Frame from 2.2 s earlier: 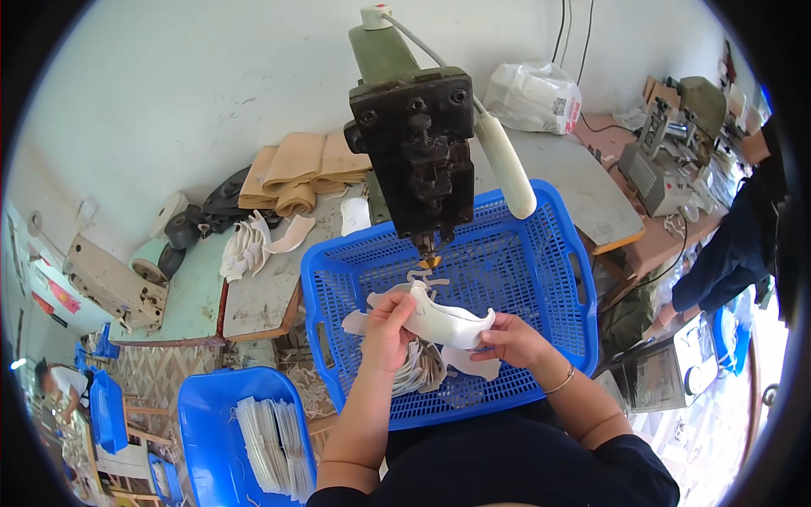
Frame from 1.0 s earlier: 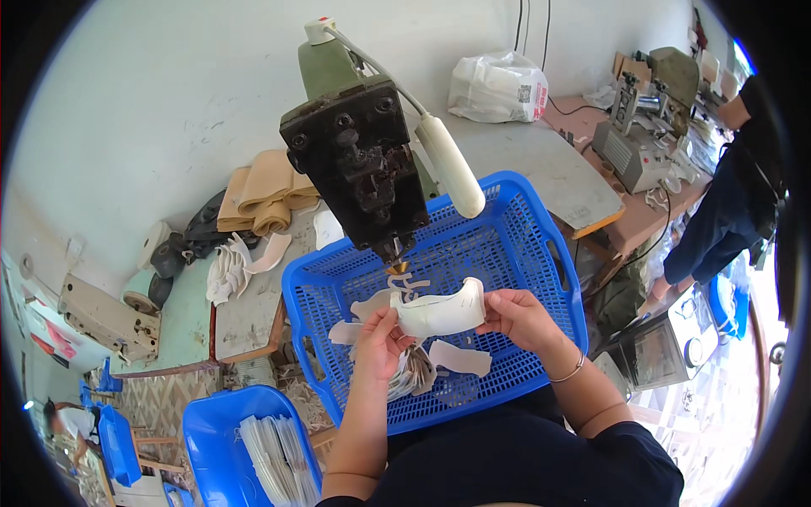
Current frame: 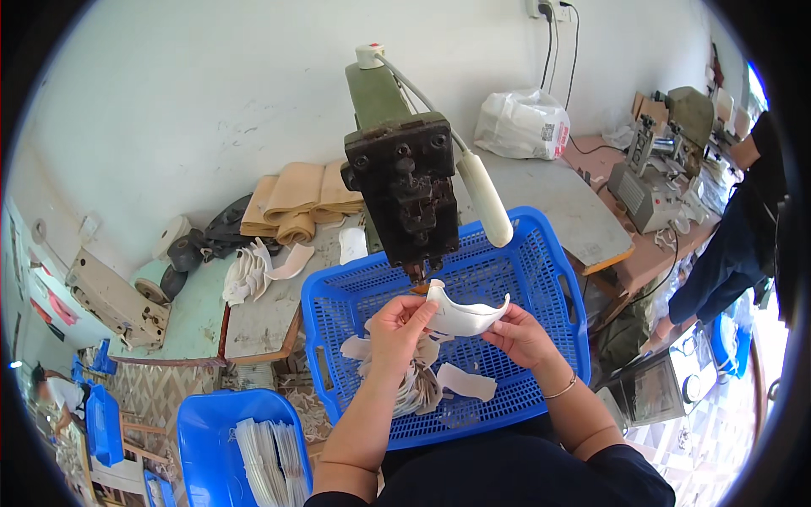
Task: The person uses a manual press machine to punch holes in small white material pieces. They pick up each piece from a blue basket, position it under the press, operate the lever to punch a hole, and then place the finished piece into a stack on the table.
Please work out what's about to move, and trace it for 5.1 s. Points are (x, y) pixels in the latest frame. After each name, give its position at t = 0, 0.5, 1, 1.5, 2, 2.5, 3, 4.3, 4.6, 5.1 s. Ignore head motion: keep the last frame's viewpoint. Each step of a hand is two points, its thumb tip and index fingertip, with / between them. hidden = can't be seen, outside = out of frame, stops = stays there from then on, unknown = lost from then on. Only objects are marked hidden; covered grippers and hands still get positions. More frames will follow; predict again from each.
white curved material piece: (464, 317) (454, 313) (451, 307) (462, 286) (453, 285) (324, 288) (261, 265) hidden hidden hidden
white curved material piece: (293, 262) (293, 262) (293, 262) (293, 262) (293, 262) (293, 262) (303, 246) (347, 331) (375, 362) (374, 342)
right hand: (495, 323)/(490, 311) (485, 318)/(479, 306) (486, 305)/(479, 293) (494, 264)/(485, 253) (483, 261)/(475, 253) (447, 347)/(442, 345) (477, 358)/(472, 359) (425, 368)/(407, 360) (408, 370)/(392, 353) (412, 349)/(396, 333)

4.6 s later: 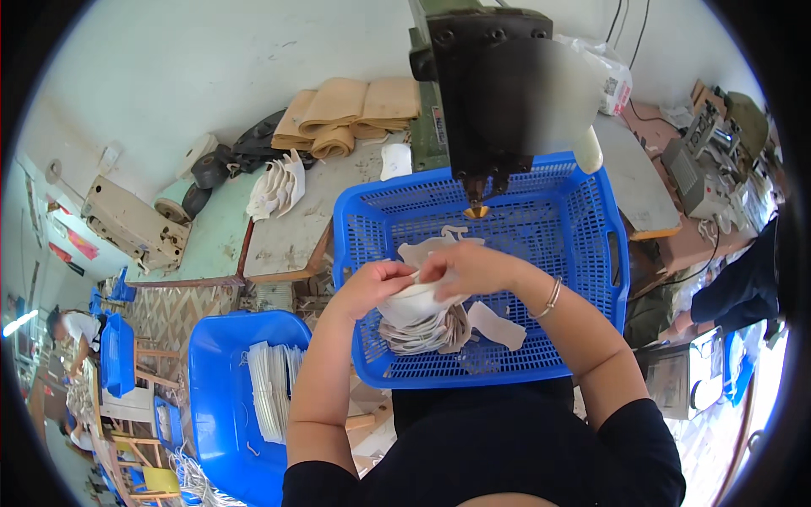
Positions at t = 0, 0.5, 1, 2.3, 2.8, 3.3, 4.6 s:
white curved material piece: (408, 289) (409, 268) (389, 256) hidden hidden hidden hidden
white curved material piece: (416, 305) (425, 301) (468, 320) (461, 306) (376, 149) (403, 152) (403, 152)
white curved material piece: (495, 326) (495, 326) (495, 326) (495, 326) (495, 326) (483, 309) (503, 231)
left hand: (409, 279)/(416, 274) (391, 266)/(400, 263) (371, 247)/(378, 241) (333, 178)/(331, 171) (371, 161)/(374, 153) (377, 165)/(369, 159) (479, 225)/(468, 229)
right hand: (445, 303)/(429, 282) (452, 280)/(436, 260) (487, 288)/(469, 279) (482, 279)/(471, 270) (476, 287)/(481, 276) (494, 323)/(495, 313) (508, 254)/(497, 244)

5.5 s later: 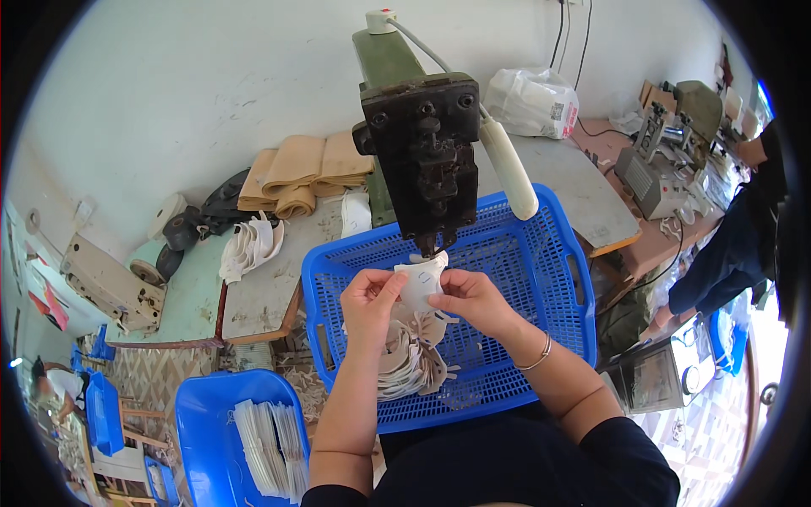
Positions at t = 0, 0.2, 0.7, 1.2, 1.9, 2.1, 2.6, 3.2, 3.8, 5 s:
white curved material piece: (421, 284) (416, 288) (439, 282) (443, 279) (468, 257) (471, 252) (472, 251) (454, 268) (434, 278) (436, 275)
left hand: (402, 276)/(396, 278) (397, 281)/(392, 284) (429, 273)/(423, 276) (426, 276)/(423, 278) (437, 276)/(436, 280) (442, 274)/(442, 280) (445, 274)/(445, 279) (409, 286)/(409, 287) (431, 279)/(413, 279) (430, 281)/(414, 285)
right hand: (433, 299)/(427, 291) (432, 303)/(425, 292) (456, 298)/(449, 282) (464, 284)/(456, 269) (496, 236)/(485, 225) (497, 226)/(488, 214) (497, 224)/(488, 214) (487, 250)/(483, 244) (431, 295)/(434, 289) (444, 291)/(443, 287)

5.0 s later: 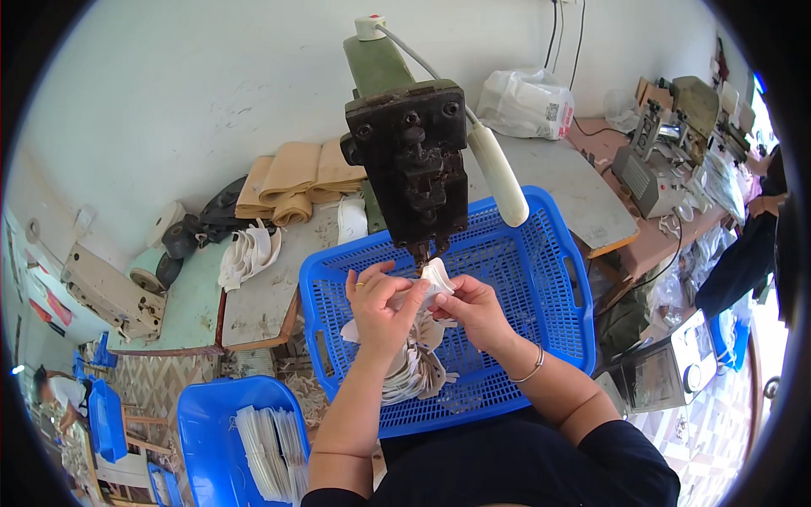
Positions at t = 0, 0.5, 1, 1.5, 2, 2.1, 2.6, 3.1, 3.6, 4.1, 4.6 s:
white curved material piece: (431, 281) (443, 280) (443, 282) (430, 295) (423, 307) (418, 308) (346, 283) (264, 240) (271, 251) stops
white curved material piece: hidden hidden hidden hidden hidden hidden hidden (430, 330) (427, 330) (449, 317) (444, 317)
left hand: (425, 287)/(410, 291) (434, 286)/(425, 288) (431, 284)/(429, 286) (404, 292)/(406, 294) (426, 326)/(420, 313) (423, 328)/(417, 315) (352, 297)/(345, 286) (276, 251)/(268, 232) (403, 327)/(397, 316) (413, 311)/(424, 308) (441, 319)/(433, 299)
right hand: (441, 296)/(439, 292) (461, 269)/(458, 266) (462, 269)/(459, 272) (445, 283)/(444, 286) (436, 299)/(435, 299) (435, 301)/(435, 302) (444, 310)/(440, 302) (473, 339)/(471, 337) (445, 328)/(447, 324) (474, 341)/(465, 339) (462, 330)/(462, 321)

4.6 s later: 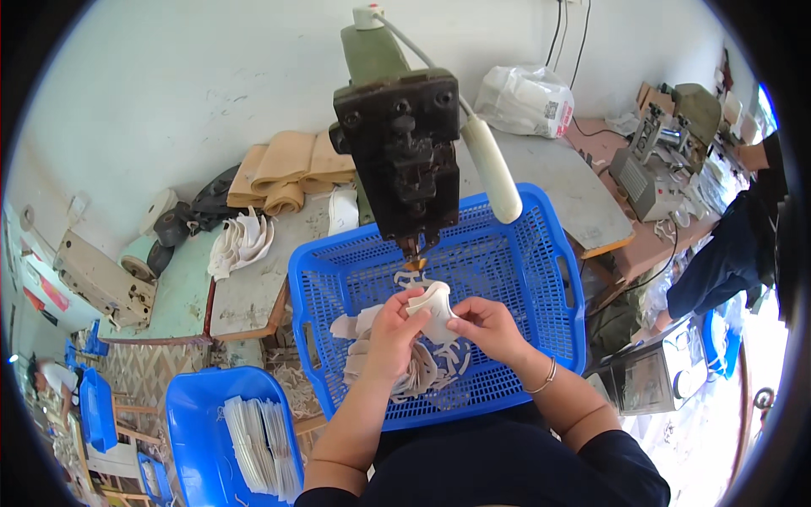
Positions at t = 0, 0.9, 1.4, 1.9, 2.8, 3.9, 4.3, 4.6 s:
white curved material piece: (433, 312) (435, 276) (438, 278) (410, 283) (425, 282) (443, 269) (423, 294) (415, 277)
left hand: (430, 314)/(423, 293) (421, 275)/(415, 278) (421, 273)/(417, 277) (391, 277)/(389, 278) (413, 275)/(407, 277) (415, 297)/(407, 290) (405, 302)/(390, 291) (416, 282)/(401, 278)
right hand: (451, 326)/(451, 316) (454, 281)/(449, 282) (457, 280)/(452, 282) (427, 289)/(425, 289) (441, 292)/(441, 283) (459, 270)/(442, 214) (439, 304)/(434, 299) (417, 293)/(412, 287)

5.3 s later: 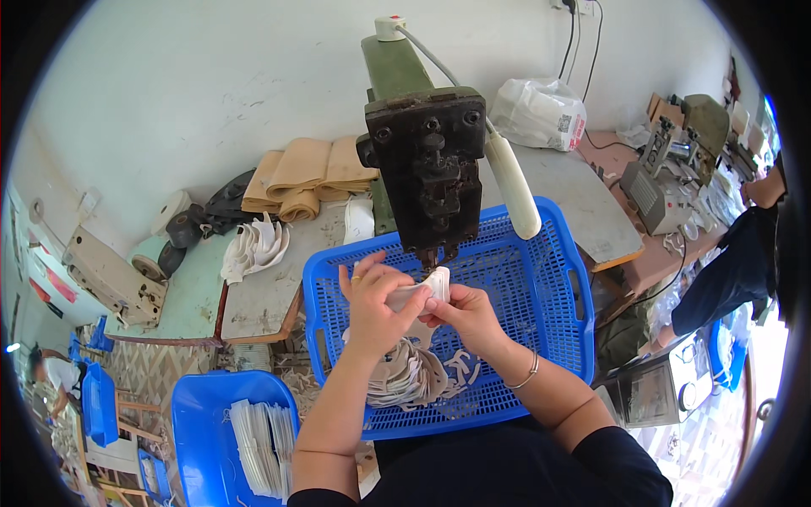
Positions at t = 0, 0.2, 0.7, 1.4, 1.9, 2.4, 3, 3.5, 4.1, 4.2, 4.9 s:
white curved material piece: (427, 290) (435, 289) (444, 292) (459, 284) (437, 293) (411, 310) (340, 259) (297, 234) (361, 214) stops
left hand: (424, 294)/(410, 292) (432, 299)/(417, 298) (430, 288)/(427, 290) (443, 287)/(443, 290) (413, 292)/(415, 293) (375, 303)/(382, 302) (347, 282)/(336, 268) (296, 246)/(289, 234) (359, 224)/(347, 211) (371, 250)/(364, 239) (387, 331)/(393, 334)
right hand: (429, 300)/(423, 299) (441, 301)/(436, 303) (453, 294)/(451, 293) (470, 268)/(467, 268) (447, 281)/(450, 281) (430, 298)/(425, 300) (438, 324)/(433, 322) (475, 340)/(470, 342) (467, 347)/(464, 348) (466, 348)/(462, 350) (439, 334)/(436, 324)

